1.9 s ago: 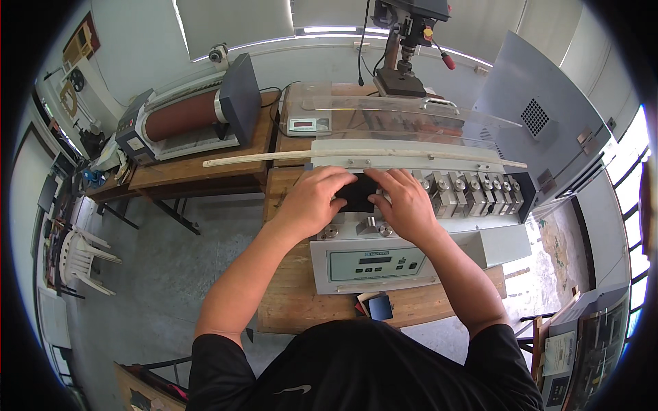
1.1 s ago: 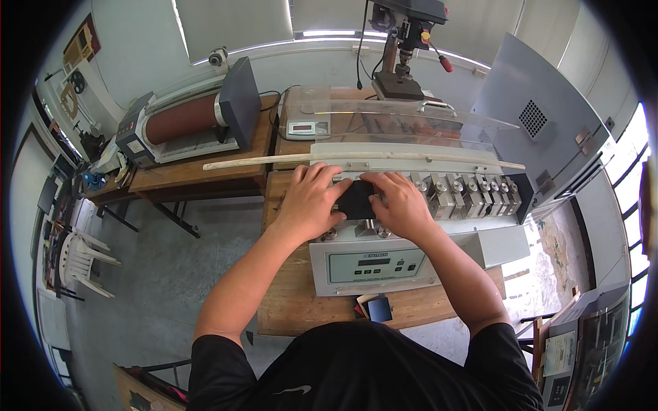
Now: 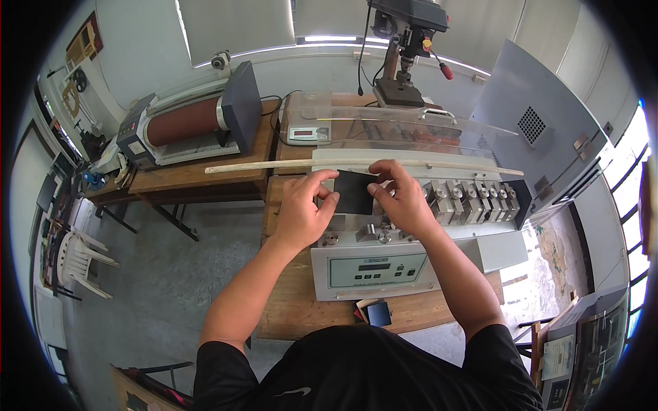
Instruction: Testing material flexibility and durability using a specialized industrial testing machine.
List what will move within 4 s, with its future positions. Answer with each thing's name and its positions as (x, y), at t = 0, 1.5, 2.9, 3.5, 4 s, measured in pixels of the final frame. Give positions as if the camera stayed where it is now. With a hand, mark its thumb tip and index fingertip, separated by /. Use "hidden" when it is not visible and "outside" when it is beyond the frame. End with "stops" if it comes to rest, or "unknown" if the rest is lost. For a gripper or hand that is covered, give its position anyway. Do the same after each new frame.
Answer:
black square material sample: (355, 192) (352, 198) (355, 211) (353, 213) (353, 217)
left hand: (334, 197)/(336, 176) (335, 187)/(347, 163) (338, 222)/(344, 202) stops
right hand: (371, 189)/(371, 167) (368, 205)/(366, 179) (366, 212)/(362, 193) (365, 213)/(361, 201) (366, 213)/(361, 207)

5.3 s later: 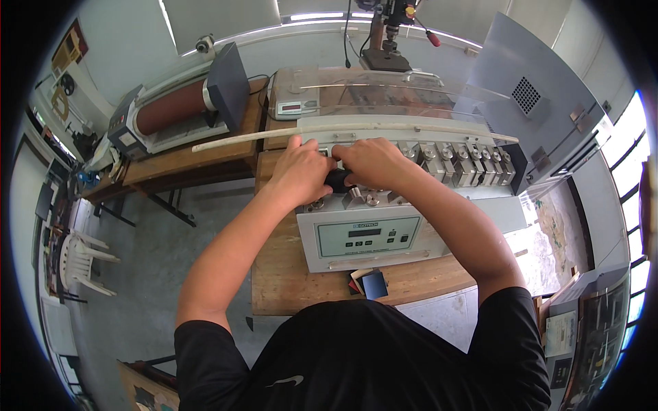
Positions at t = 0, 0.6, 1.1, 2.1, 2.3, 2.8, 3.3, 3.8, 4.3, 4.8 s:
right hand: (350, 183)/(342, 161) (357, 174)/(350, 159) (352, 180)/(346, 159) (354, 182)/(341, 161) (353, 185)/(341, 163) (358, 172)/(343, 154) (358, 173)/(343, 152) (356, 180)/(341, 152) (354, 188)/(346, 159) (352, 193)/(346, 160)

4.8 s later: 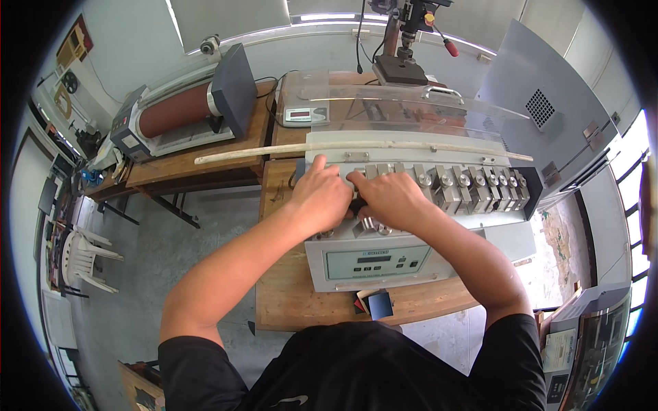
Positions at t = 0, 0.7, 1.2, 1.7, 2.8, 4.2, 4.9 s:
steel clamp block: (364, 226) (364, 226) (364, 226) (364, 226) (364, 226) (368, 225) (372, 210)
left hand: (343, 215)/(334, 207) (341, 220)/(336, 219) (338, 224)/(335, 221) (340, 218)/(337, 218) (335, 210)/(333, 200) (337, 214)/(349, 195) (338, 212)/(350, 194)
right hand: (363, 217)/(358, 182) (379, 229)/(372, 218) (379, 230)/(381, 225) (376, 218)/(377, 219) (364, 212)/(374, 198) (361, 229)/(377, 214) (380, 206)/(384, 188)

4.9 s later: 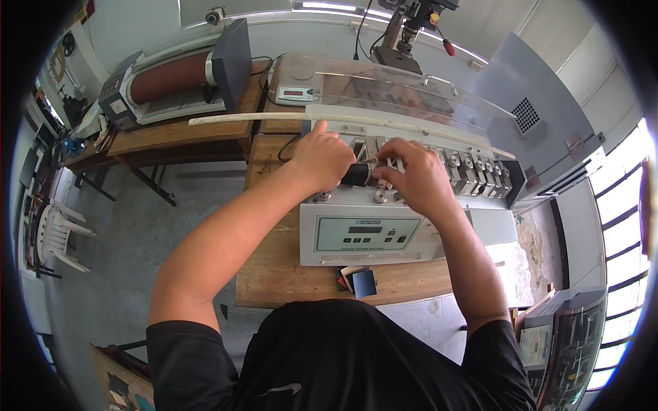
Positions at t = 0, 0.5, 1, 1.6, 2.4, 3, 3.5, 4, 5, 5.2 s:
black square material sample: (356, 175) (351, 175) (348, 177) (341, 170) (340, 173) (337, 177) (337, 174) (341, 174) (337, 175) (332, 176)
steel clamp block: (373, 173) (364, 173) (359, 176) (356, 175) (353, 177) (347, 180) (353, 175) (359, 176) hidden hidden
steel clamp block: hidden hidden hidden hidden hidden hidden hidden (412, 196) (336, 171) (332, 173)
left hand: (330, 181)/(344, 166) (331, 175)/(334, 171) (328, 185)/(334, 170) (328, 178)/(332, 162) (332, 172)/(332, 162) (320, 182)/(326, 167) (320, 180)/(327, 163) (325, 181)/(330, 165) (322, 181)/(325, 169) (321, 181)/(324, 169)
right hand: (377, 173)/(382, 156) (363, 177)/(365, 162) (361, 177)/(367, 168) (359, 166)/(355, 161) (355, 170)/(357, 165) (353, 175)/(354, 173) (365, 170)/(364, 159) (400, 196)/(411, 190) (338, 176)/(342, 164) (336, 177)/(342, 166)

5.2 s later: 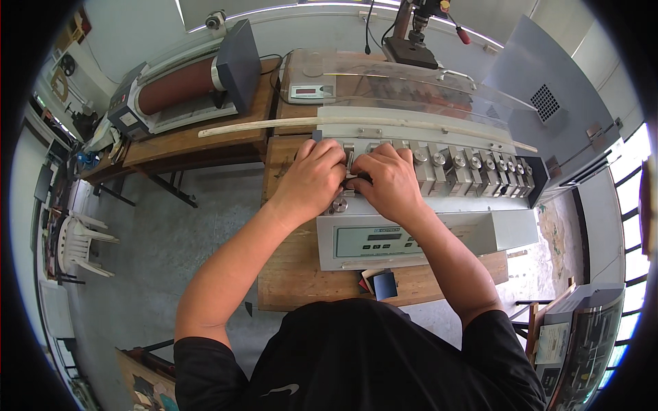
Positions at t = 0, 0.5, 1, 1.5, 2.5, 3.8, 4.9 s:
black square material sample: (349, 183) (362, 184) stops
right hand: (352, 185)/(357, 173) (363, 184)/(364, 173) (365, 188)/(367, 174) (364, 181)/(366, 177) (365, 183)/(368, 172) (364, 183)/(366, 180) (385, 180)/(384, 167)

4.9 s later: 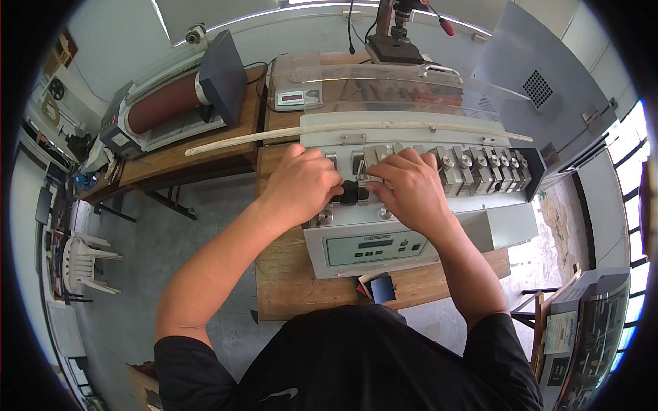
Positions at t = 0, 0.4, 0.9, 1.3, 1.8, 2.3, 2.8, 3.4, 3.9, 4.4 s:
left hand: (335, 192)/(333, 186) (333, 188)/(333, 188) (336, 182)/(330, 187) (334, 186)/(329, 184) (330, 189)/(331, 183) (297, 166)/(299, 157) (329, 147)/(336, 138) (318, 161)/(324, 150) (317, 160)/(324, 150) (343, 156)/(346, 143)
right hand: (373, 186)/(371, 173) (369, 188)/(365, 184) (366, 186)/(365, 179) (362, 187)/(368, 185) (367, 190)/(367, 184) (415, 166)/(417, 157) (368, 139)/(367, 127) (368, 148)/(366, 140) (390, 147)/(387, 137) (421, 158)/(420, 149)

